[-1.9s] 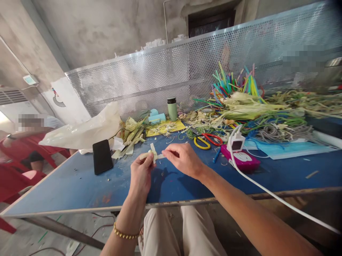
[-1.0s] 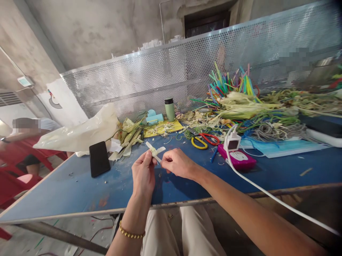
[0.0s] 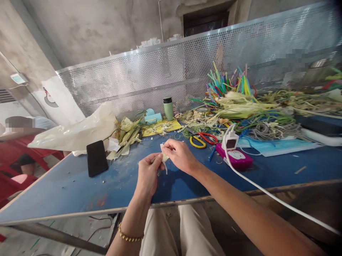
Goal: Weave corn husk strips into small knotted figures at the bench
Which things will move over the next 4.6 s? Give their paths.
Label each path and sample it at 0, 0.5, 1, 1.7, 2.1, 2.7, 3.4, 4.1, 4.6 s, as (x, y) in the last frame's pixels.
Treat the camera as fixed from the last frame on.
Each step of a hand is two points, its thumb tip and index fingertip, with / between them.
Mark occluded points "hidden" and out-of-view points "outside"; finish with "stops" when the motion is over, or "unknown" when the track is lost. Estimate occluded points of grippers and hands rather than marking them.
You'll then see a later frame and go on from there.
knotted pale corn husk strips: (164, 156) (164, 158) (160, 158) (162, 157) (161, 158) (160, 160) (154, 155) stops
left hand: (164, 154)/(167, 158) (163, 155)/(166, 160) (160, 154)/(158, 158) (161, 153)/(158, 159) (158, 154)/(155, 161) (164, 161)/(164, 165) (156, 154)/(155, 160) (152, 153)/(147, 166) (155, 153)/(157, 161)
right hand: (162, 147)/(166, 153) (162, 145)/(165, 151) (161, 152)/(163, 156) (162, 154)/(165, 158) (162, 154)/(163, 157) (160, 157)/(161, 159) (158, 149)/(166, 157) (158, 158)/(166, 163) (158, 149)/(164, 157)

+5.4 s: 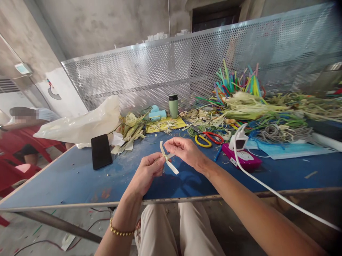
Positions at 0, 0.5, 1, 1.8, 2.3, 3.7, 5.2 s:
knotted pale corn husk strips: (166, 158) (167, 158) (168, 161) (160, 153) (160, 152) (168, 159) (166, 155)
left hand: (166, 157)/(168, 164) (172, 157)/(170, 163) (174, 162)/(173, 167) (163, 153)/(163, 159) (161, 153)/(161, 159) (169, 160)/(167, 159) (163, 157)/(168, 156)
right hand: (166, 148)/(167, 151) (165, 152)/(169, 156) (166, 151)/(168, 155) (163, 158)/(167, 163) (162, 157)/(166, 161) (162, 154)/(169, 158) (169, 137)/(170, 154)

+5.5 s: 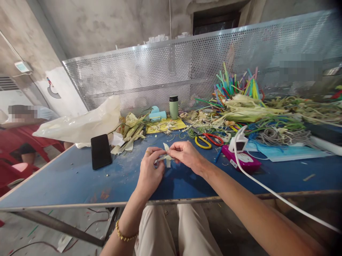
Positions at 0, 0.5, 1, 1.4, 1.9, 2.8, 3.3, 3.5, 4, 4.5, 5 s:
knotted pale corn husk strips: (167, 156) (166, 155) (166, 156) (165, 159) (166, 157) (163, 155) (162, 155) (161, 156) stops
left hand: (160, 160)/(168, 154) (169, 157)/(169, 156) (172, 161)/(170, 164) (165, 153)/(171, 161) (172, 161)/(170, 166) (165, 157)/(166, 155) (165, 156)/(164, 155) (164, 157)/(163, 156) (163, 156)/(162, 157) stops
right hand: (166, 152)/(170, 157) (165, 152)/(169, 155) (166, 152)/(168, 156) (165, 151)/(168, 154) (166, 152)/(169, 156) (174, 138)/(172, 145) (165, 152)/(166, 156) (164, 153)/(165, 158) stops

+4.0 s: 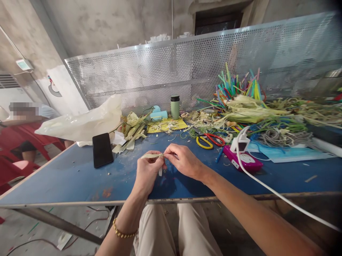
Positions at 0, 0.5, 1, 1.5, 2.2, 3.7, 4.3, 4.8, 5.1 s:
right hand: (166, 154)/(168, 159) (167, 154)/(167, 159) (168, 153)/(168, 159) (167, 152)/(169, 159) (169, 149)/(170, 154) (165, 156)/(165, 154) (164, 155)/(166, 156) (164, 158)/(161, 157) (168, 152)/(166, 148)

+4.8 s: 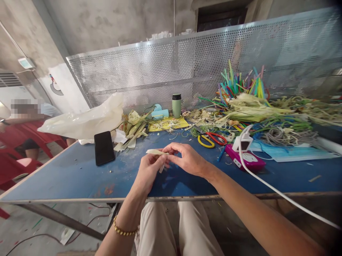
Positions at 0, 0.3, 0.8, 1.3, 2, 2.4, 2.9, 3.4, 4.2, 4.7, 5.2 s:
knotted pale corn husk strips: (163, 154) (164, 153) (163, 154) (162, 155) (162, 155) (162, 155) (162, 154) (164, 155) (164, 157) (164, 158) (169, 161)
left hand: (167, 155)/(169, 152) (166, 154)/(165, 154) (169, 154)/(166, 154) (165, 158)/(163, 155) (168, 153)/(164, 153) (167, 153)/(163, 154) (166, 154)/(164, 152) (169, 155)/(167, 154) (170, 156)/(168, 155) (172, 158)/(170, 158) (173, 164)/(173, 167)
right hand: (165, 156)/(163, 155) (170, 151)/(167, 146) (169, 152)/(167, 150) (169, 153)/(167, 152) (170, 153)/(167, 151) (170, 153)/(167, 151) (167, 150)/(168, 147) (167, 152)/(170, 155) (166, 151)/(169, 154) (167, 151)/(170, 155) (166, 155)/(168, 158)

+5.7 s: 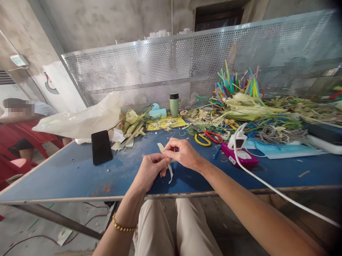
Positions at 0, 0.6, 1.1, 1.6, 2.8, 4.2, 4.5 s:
knotted pale corn husk strips: (167, 159) (166, 158) (156, 148) (162, 149) (158, 149) (162, 155) (162, 150)
left hand: (172, 158)/(171, 166) (170, 157)/(172, 163) (159, 149)/(160, 147) (164, 151)/(167, 151) (161, 150)/(158, 159) (165, 156)/(163, 161) (164, 158)/(165, 158)
right hand: (165, 153)/(166, 156) (165, 147)/(165, 152) (166, 148)/(166, 151) (165, 155)/(169, 159) (162, 156)/(169, 162) (165, 151)/(167, 154) (166, 147)/(168, 150)

